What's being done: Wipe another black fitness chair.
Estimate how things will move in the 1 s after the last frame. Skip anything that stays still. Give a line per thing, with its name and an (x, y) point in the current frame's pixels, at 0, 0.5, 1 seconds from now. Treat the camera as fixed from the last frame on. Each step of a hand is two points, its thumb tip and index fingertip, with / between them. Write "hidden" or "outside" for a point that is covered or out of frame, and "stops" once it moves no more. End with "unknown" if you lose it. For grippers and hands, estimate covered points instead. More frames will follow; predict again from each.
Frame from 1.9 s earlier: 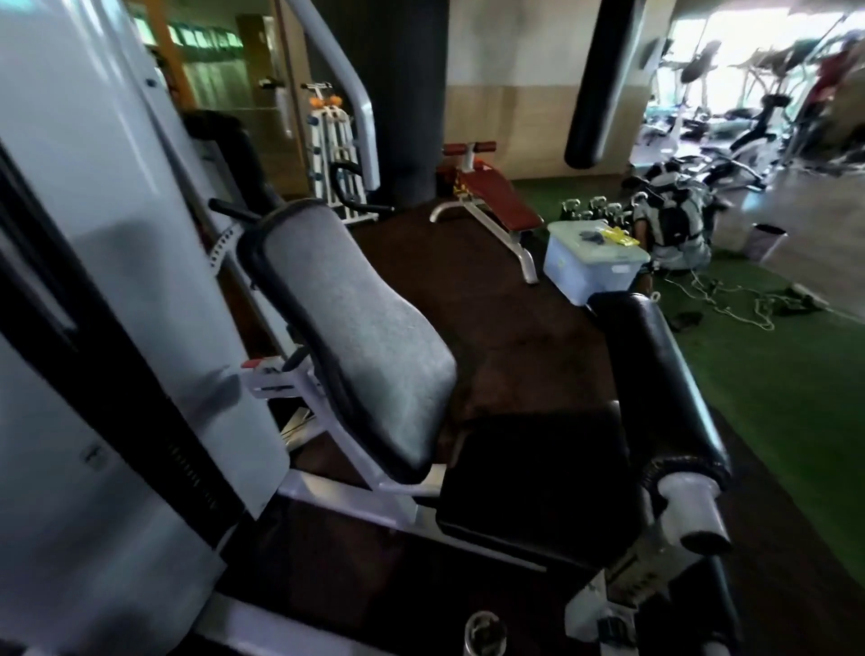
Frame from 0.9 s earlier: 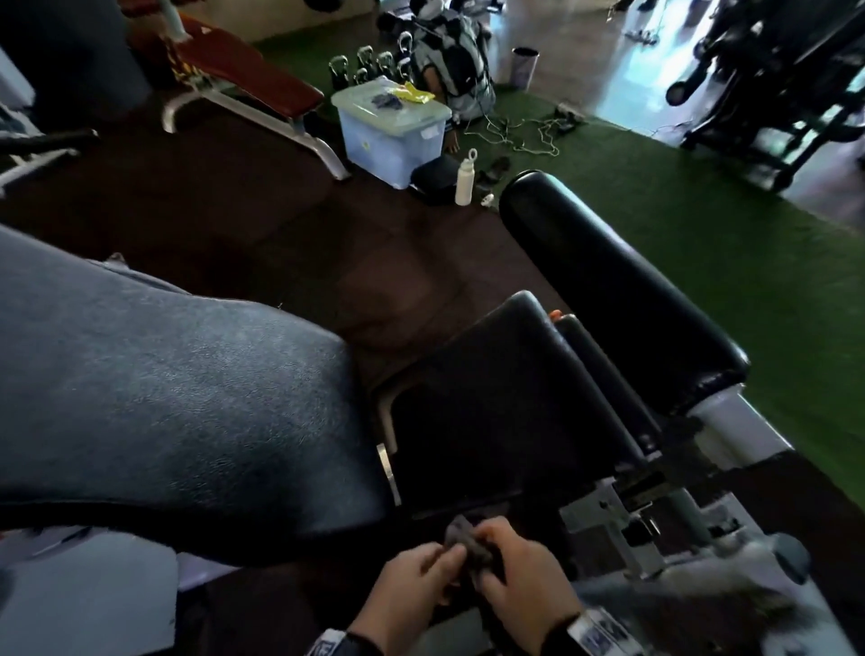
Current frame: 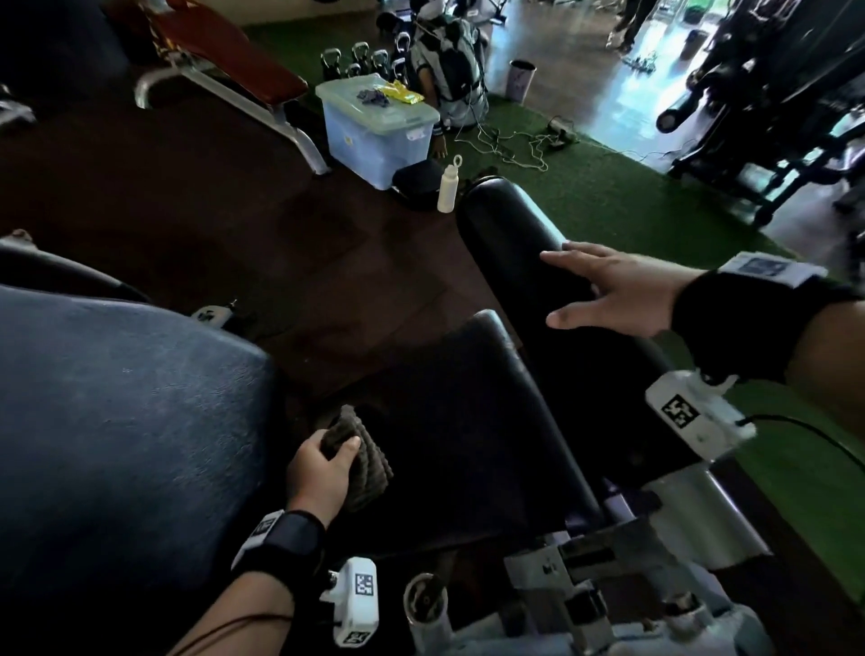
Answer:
dark brown cleaning cloth: (357, 457) (366, 432) hidden
left hand: (357, 439)/(352, 446) (378, 439)/(366, 432) unknown
right hand: (545, 320)/(540, 253) (545, 314)/(518, 267) unknown

